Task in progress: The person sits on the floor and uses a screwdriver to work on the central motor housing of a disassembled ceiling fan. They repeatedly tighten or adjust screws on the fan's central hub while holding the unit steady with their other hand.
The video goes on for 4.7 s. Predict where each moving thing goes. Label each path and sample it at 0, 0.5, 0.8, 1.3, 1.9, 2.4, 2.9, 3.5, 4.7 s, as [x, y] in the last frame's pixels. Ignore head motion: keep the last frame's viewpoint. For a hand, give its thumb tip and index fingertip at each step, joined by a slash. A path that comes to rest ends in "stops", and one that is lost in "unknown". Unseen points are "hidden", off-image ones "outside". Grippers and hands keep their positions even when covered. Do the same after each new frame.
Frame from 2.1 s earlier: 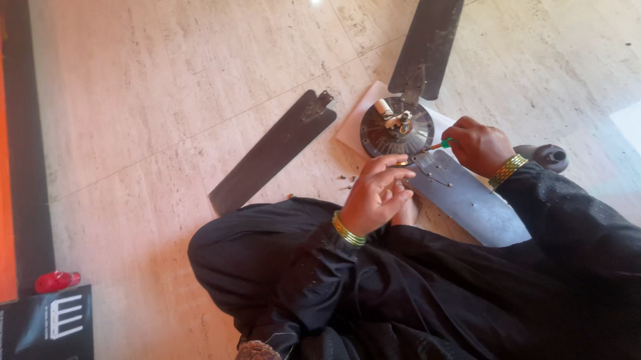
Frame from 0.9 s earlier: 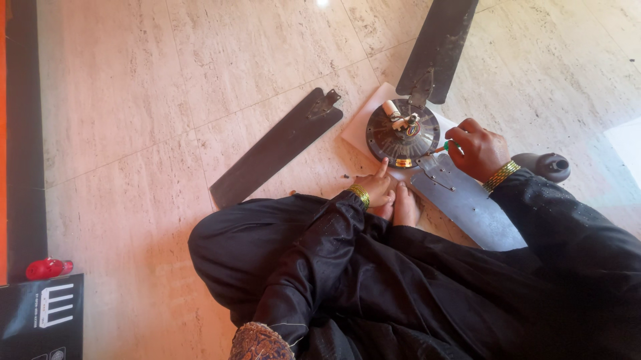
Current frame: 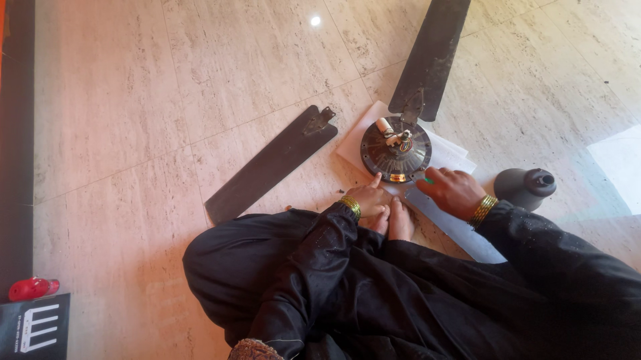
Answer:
green-handled screwdriver: [426, 180] [446, 163] [444, 159] [444, 159] [424, 169] [435, 170] [437, 167] [440, 165] hidden
right hand: [427, 188]/[420, 182] [453, 160]/[464, 152] [447, 151]/[458, 153] [449, 148]/[461, 154] [443, 168]/[427, 164] [449, 174]/[441, 169] [451, 170]/[446, 166] [440, 155]/[459, 162] [416, 170]/[416, 152]

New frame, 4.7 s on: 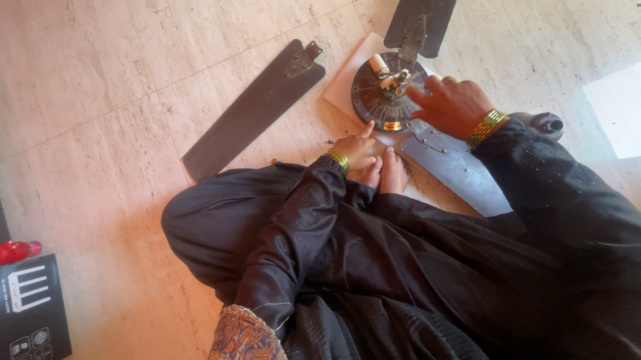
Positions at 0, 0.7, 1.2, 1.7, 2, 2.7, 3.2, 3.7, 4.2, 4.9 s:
green-handled screwdriver: hidden [433, 110] [434, 113] [439, 112] [432, 113] [439, 111] [436, 113] [440, 111] [428, 113] [446, 110]
right hand: [413, 116]/[414, 93] [436, 124]/[427, 116] [445, 107]/[447, 101] [445, 101]/[459, 100] [440, 107]/[424, 97] [448, 102]/[448, 94] [444, 106]/[436, 88] [448, 105]/[439, 91] [436, 106]/[412, 93] [445, 93]/[454, 79]

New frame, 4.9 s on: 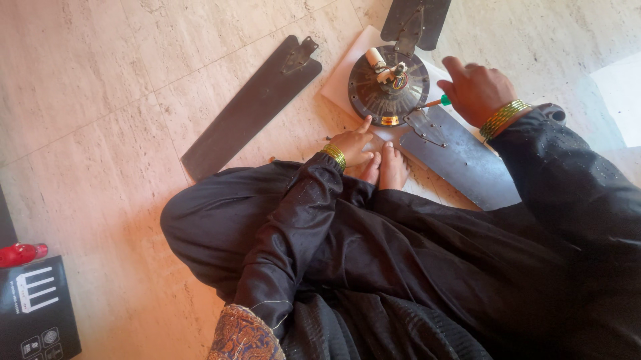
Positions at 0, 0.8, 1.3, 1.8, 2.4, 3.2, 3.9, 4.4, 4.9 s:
green-handled screwdriver: [443, 101] [415, 108] [435, 95] [435, 94] [436, 94] [427, 101] [435, 101] [430, 98] [422, 104]
right hand: [440, 84]/[450, 69] [417, 101]/[438, 96] [448, 95]/[442, 90] [414, 112]/[407, 104] [434, 79]/[448, 75] [429, 103]/[426, 86] [440, 97]/[444, 87] [436, 103]/[421, 90] [420, 92]/[424, 84]

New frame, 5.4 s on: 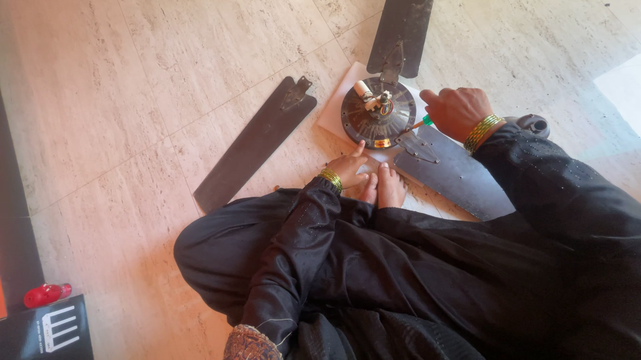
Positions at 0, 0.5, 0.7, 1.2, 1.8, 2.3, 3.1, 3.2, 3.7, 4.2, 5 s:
green-handled screwdriver: [426, 121] [410, 129] [407, 131] [401, 134] [400, 134] [405, 132] [410, 128] [413, 128] [425, 123] [439, 126] [439, 129]
right hand: [426, 107]/[433, 102] [418, 120]/[395, 106] [415, 129]/[392, 118] [405, 126]/[416, 123] [405, 130]/[417, 127] [409, 125]/[421, 123] [416, 125]/[426, 122] [417, 124]/[428, 121] [437, 118]/[434, 114] [453, 134]/[457, 124] [453, 138]/[455, 128]

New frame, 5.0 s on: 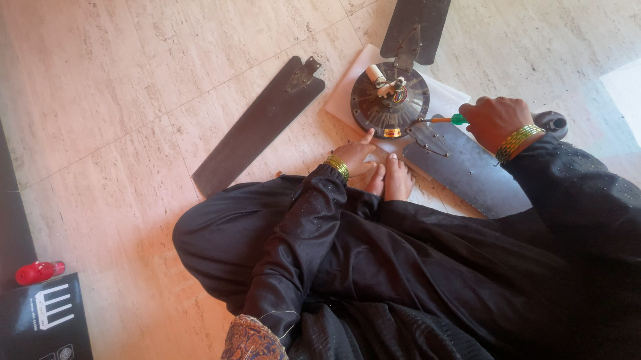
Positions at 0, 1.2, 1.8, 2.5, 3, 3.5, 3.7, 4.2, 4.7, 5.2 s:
green-handled screwdriver: [454, 119] [446, 106] [440, 108] [437, 112] [439, 112] [439, 112] [439, 110] [438, 108] [444, 108] [437, 109]
right hand: [468, 129]/[471, 119] [453, 103]/[458, 84] [467, 99]/[453, 103] [461, 103]/[450, 111] [463, 102]/[453, 109] [464, 103]/[455, 112] [466, 101]/[455, 110] [450, 94]/[451, 85] [456, 87]/[466, 93] [461, 105]/[445, 100]

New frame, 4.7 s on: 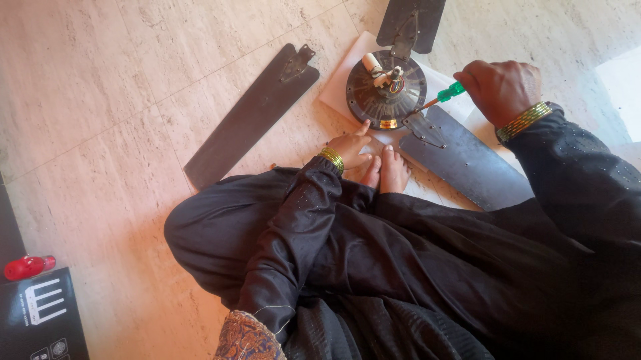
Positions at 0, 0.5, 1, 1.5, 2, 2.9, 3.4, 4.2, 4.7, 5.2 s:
green-handled screwdriver: [443, 96] [436, 98] [439, 96] [443, 97] [431, 107] [436, 90] [430, 96] [432, 92] [436, 89] [432, 94]
right hand: [455, 75]/[465, 81] [461, 93]/[444, 87] [441, 74]/[439, 56] [452, 89]/[456, 78] [426, 90]/[432, 66] [452, 75]/[445, 71] [438, 86]/[433, 85] [437, 82]/[434, 73] [448, 83]/[449, 69] [440, 93]/[441, 78]

